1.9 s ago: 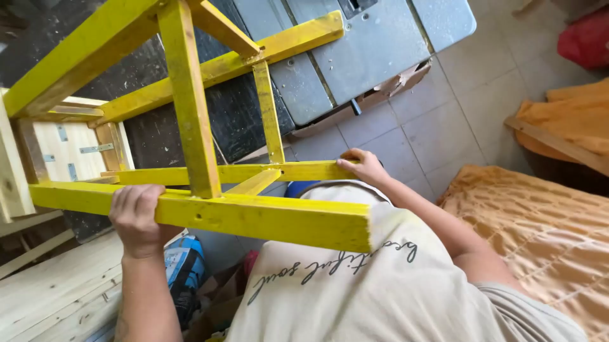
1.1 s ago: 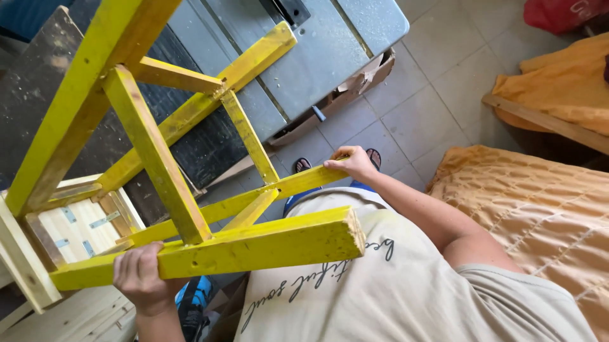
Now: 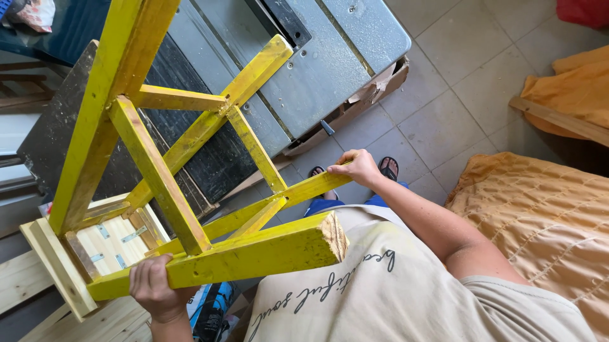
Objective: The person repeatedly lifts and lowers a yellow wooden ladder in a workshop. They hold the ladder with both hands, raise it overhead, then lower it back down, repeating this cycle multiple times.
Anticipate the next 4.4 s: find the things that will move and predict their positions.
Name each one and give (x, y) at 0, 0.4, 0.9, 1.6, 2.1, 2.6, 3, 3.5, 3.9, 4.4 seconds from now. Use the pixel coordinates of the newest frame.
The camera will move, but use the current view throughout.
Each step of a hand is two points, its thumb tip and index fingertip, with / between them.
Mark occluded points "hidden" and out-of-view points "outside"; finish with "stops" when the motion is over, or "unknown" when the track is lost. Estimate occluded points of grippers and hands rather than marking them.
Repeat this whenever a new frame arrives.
yellow wooden stool (ladder-like frame): (164, 185) (163, 182) (161, 179) (159, 174) (158, 173) (155, 169) (151, 165) (150, 162) (148, 158) (145, 156)
left hand: (200, 263)/(168, 260) (200, 259)/(167, 256) (196, 257)/(166, 254) (194, 253)/(163, 250) (195, 252)/(162, 247) (193, 250)/(160, 245) (188, 243)/(158, 240) (185, 238)/(155, 236) (185, 237)/(153, 233) (180, 232)/(151, 230)
right hand: (327, 168)/(337, 170) (327, 164)/(337, 168) (325, 163)/(335, 167) (323, 160)/(334, 165) (322, 159)/(333, 164) (321, 157)/(332, 161) (319, 153)/(330, 158) (318, 151)/(329, 155) (317, 148)/(327, 152) (315, 147)/(325, 151)

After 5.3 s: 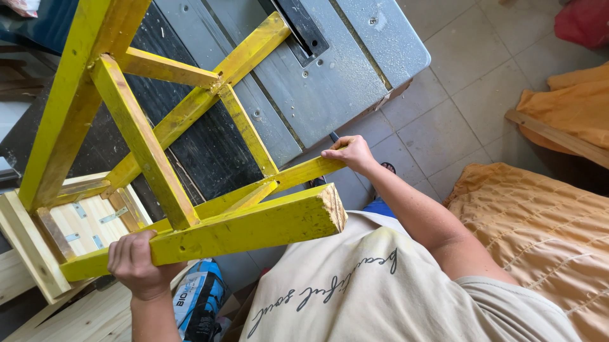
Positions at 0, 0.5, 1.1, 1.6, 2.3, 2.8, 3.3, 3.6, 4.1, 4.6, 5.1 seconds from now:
yellow wooden stool (ladder-like frame): (147, 157) (145, 153) (139, 142) (136, 152) (152, 187) (160, 190) (161, 188) (160, 184) (157, 178) (154, 174) (151, 168)
left hand: (191, 247)/(152, 237) (187, 240)/(150, 233) (177, 231)/(145, 224) (174, 246)/(137, 234) (172, 263)/(153, 269) (191, 271)/(160, 266) (194, 267)/(163, 265) (196, 267)/(162, 262) (193, 266)/(159, 255) (190, 258)/(157, 253) (191, 251)/(155, 246)
right hand: (321, 151)/(331, 156) (319, 148)/(330, 154) (316, 141)/(328, 146) (309, 150)/(326, 150) (321, 180)/(332, 181) (329, 178)/(338, 181) (329, 174)/(341, 178) (328, 171)/(340, 174) (326, 167)/(338, 171) (325, 163)/(337, 168) (323, 158)/(334, 161)

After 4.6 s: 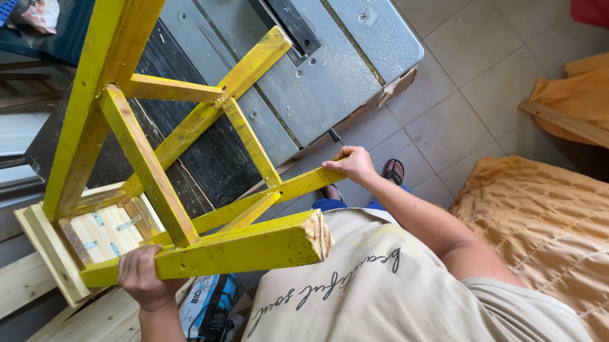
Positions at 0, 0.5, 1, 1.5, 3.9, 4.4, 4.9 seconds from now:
yellow wooden stool (ladder-like frame): (153, 177) (150, 170) (146, 165) (141, 159) (120, 165) (95, 170) (105, 178)
left hand: (189, 257)/(158, 252) (189, 250)/(155, 246) (185, 244)/(152, 241) (183, 243)/(147, 234) unknown
right hand: (322, 162)/(334, 166) (320, 156)/(332, 160) (317, 152)/(329, 156) (314, 148)/(327, 151) (206, 214)/(207, 185) (183, 203)/(185, 179) (169, 196)/(150, 164)

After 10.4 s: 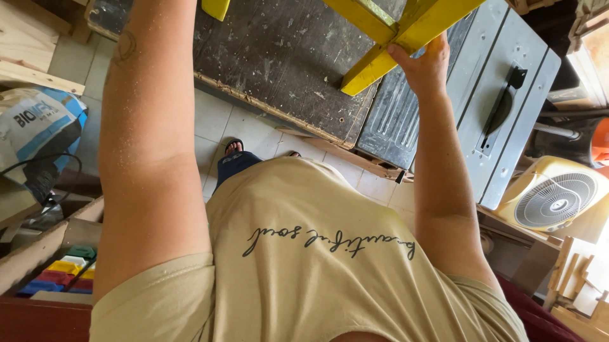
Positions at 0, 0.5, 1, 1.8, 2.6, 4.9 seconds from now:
yellow wooden stool (ladder-like frame): (400, 19) (398, 24) (464, 24) (412, 4) outside outside
right hand: (390, 46)/(410, 35) (389, 48)/(409, 36) (427, 64)/(460, 37) (440, 44)/(436, 14) (437, 17)/outside (500, 145)/(504, 101)

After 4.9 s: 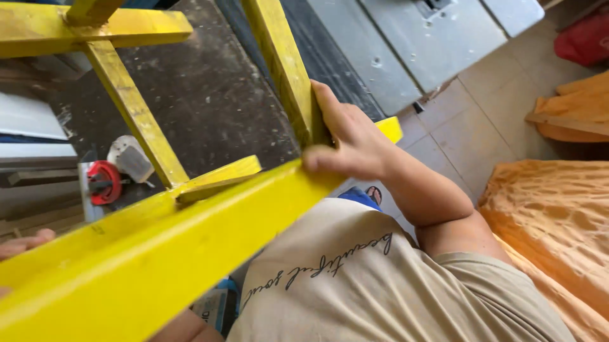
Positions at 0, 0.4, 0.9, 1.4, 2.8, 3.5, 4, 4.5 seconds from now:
yellow wooden stool (ladder-like frame): (162, 161) (310, 171) (277, 194) (318, 180) (326, 127) (331, 109) (337, 100) (337, 95)
left hand: (28, 299)/(35, 254) (225, 271)/(218, 248) (281, 235)/(274, 213) (295, 228)/(292, 206) (344, 218)/(308, 213) (342, 196)/(316, 194) (343, 191)/(314, 188) (344, 183)/(319, 183)
right hand: (301, 167)/(301, 94) (445, 262)/(459, 111) (490, 210)/(515, 137) (446, 218)/(447, 90) (520, 114)/(517, 114) (456, 133)/(451, 144) (460, 125)/(451, 136) (456, 124)/(452, 134)

